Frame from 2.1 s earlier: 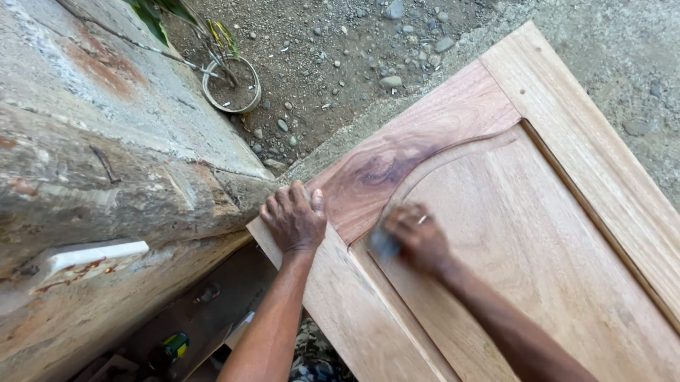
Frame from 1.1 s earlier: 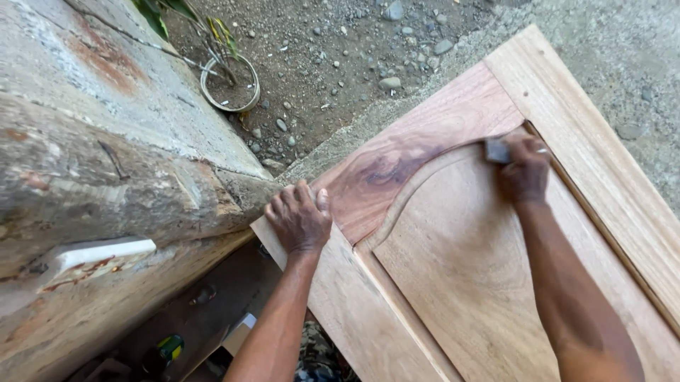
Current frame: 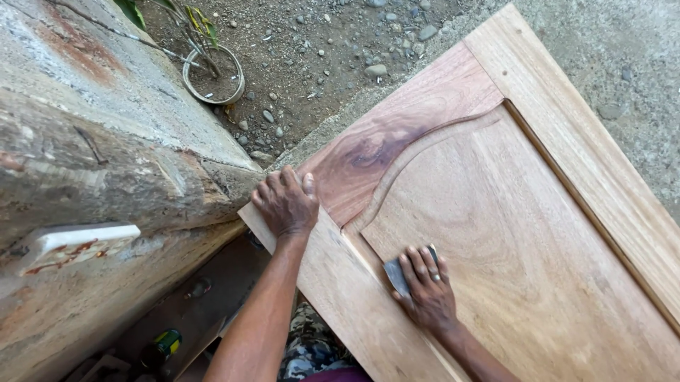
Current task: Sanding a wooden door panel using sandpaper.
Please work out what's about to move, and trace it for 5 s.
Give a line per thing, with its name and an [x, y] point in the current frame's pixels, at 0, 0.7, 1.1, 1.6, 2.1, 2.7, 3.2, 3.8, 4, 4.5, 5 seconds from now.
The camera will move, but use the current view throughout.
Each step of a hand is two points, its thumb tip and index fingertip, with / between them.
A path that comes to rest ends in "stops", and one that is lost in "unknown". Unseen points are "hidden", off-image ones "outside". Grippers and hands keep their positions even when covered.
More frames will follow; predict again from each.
dark gray folded sandpaper: [408, 272] [405, 248] [436, 299] [397, 248] [385, 231] [390, 239] [419, 280] [405, 270] [379, 225] [394, 250] [397, 259]
left hand: [305, 175]/[286, 173] [307, 174]/[287, 171] [308, 174]/[287, 170] [309, 173]/[290, 171] [310, 173]/[290, 170] [331, 158]/[312, 159] [340, 142]/[322, 144] [337, 154]/[311, 144] [335, 154]/[311, 148] stops
right hand: [390, 293]/[403, 255] [389, 258]/[408, 237] [414, 305]/[429, 280] [386, 267]/[398, 243] [374, 248]/[383, 226] [376, 255]/[390, 235] [400, 300]/[415, 278] [386, 283]/[401, 261] [362, 237]/[378, 218] [369, 258]/[389, 245] [371, 268]/[386, 253]

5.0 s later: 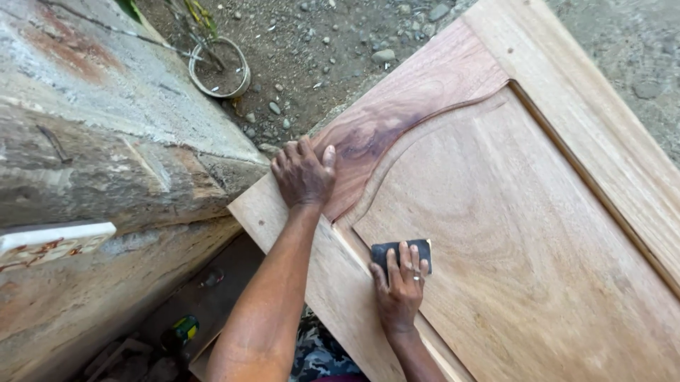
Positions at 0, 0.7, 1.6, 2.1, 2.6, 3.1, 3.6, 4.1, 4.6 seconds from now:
dark gray folded sandpaper: [399, 257] [429, 280] [433, 261] [416, 208] [443, 239] [417, 231] [383, 221] [381, 228] [411, 245]
right hand: [372, 266]/[388, 250] [412, 299]/[420, 281] [406, 264]/[407, 254] [370, 219]/[385, 209] [415, 241]/[414, 233] [377, 242]/[389, 239] [361, 244]/[372, 242] [364, 251]/[371, 233] [392, 271]/[403, 250]

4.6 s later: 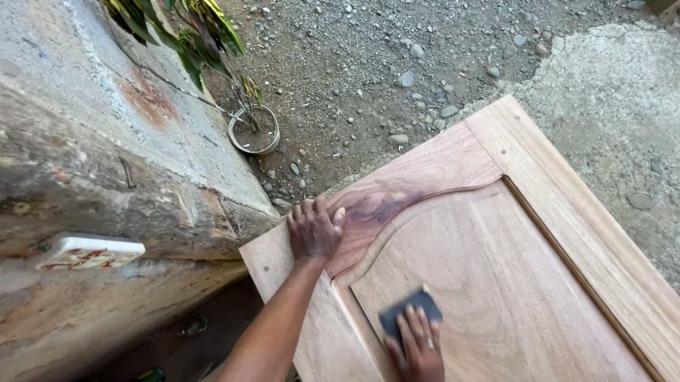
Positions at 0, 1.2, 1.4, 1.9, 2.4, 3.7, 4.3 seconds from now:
dark gray folded sandpaper: [410, 314] [430, 296] [414, 232] [436, 309] [456, 331] [445, 356] [420, 347]
right hand: [388, 339]/[402, 318] [420, 308]/[434, 288] [406, 247]/[418, 227] [432, 324]/[443, 306] [447, 346]/[461, 322] outside/[447, 361] [400, 375]/[413, 350]

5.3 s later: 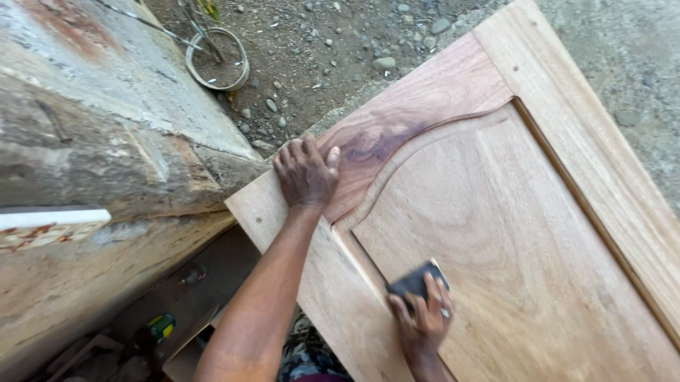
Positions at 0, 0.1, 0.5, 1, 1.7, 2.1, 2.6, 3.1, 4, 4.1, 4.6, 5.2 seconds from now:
dark gray folded sandpaper: [416, 284] [399, 257] [455, 337] [394, 244] [438, 310] outside [408, 265] [426, 280] [461, 308] [477, 332] [504, 358] [517, 381]
left hand: [334, 146]/[307, 138] [333, 143]/[305, 136] [333, 142]/[307, 138] [334, 143]/[308, 136] [329, 146]/[301, 140] [329, 147]/[305, 144] [324, 145]/[300, 142] [477, 325]/[500, 312] [444, 315]/[466, 315] [458, 338]/[481, 338] [474, 362]/[499, 362] outside
right hand: [393, 294]/[410, 293] [376, 273]/[389, 268] [437, 354]/[451, 338] [374, 263]/[387, 245] [419, 312]/[444, 300] outside [392, 274]/[416, 257] [509, 377]/[528, 373] outside outside outside outside

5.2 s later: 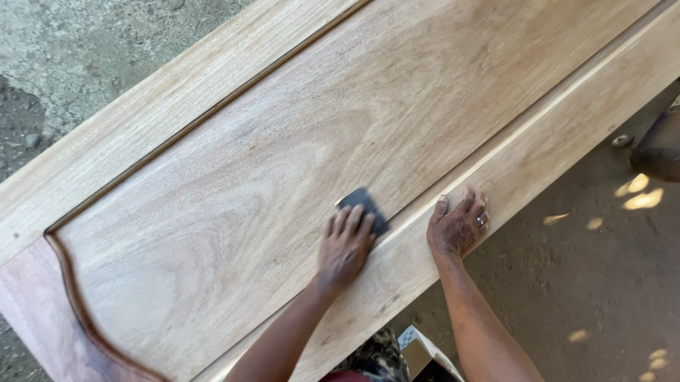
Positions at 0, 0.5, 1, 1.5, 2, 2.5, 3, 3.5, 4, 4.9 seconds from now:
dark gray folded sandpaper: [362, 213] [357, 216] [330, 239] [424, 161] [388, 165] [350, 209] [405, 152] [405, 156] [403, 156] [326, 210]
left hand: [375, 238]/[369, 213] [371, 241]/[366, 220] [343, 263]/[338, 243] [431, 183]/[430, 164] [404, 184]/[399, 166] [360, 235]/[351, 217] [396, 195]/[390, 187] [420, 173]/[408, 152] [430, 160]/[413, 137] [341, 224]/[325, 205]

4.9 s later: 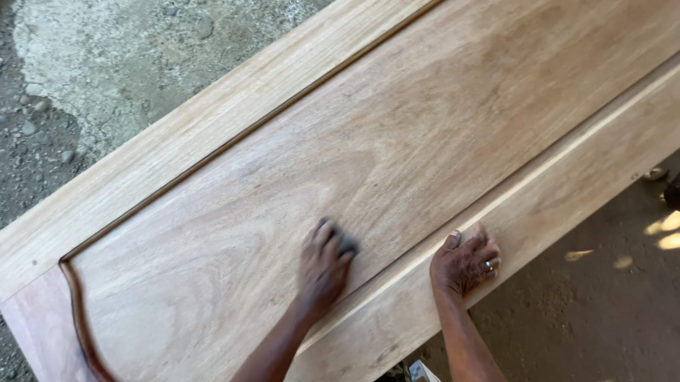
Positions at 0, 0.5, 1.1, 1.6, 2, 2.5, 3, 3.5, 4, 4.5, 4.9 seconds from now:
dark gray folded sandpaper: [338, 241] [290, 270] [375, 204] [363, 206] [367, 193] [368, 201] [371, 203] [375, 207] [392, 203] [391, 204] [388, 199]
left hand: [352, 256]/[338, 236] [311, 283]/[304, 262] [385, 226]/[385, 202] [366, 229]/[374, 207] [364, 222]/[376, 202] [365, 209]/[350, 190] [367, 215]/[347, 205] [362, 217]/[356, 206] [379, 208]/[379, 206] [386, 225]/[383, 210] [399, 220]/[396, 201]

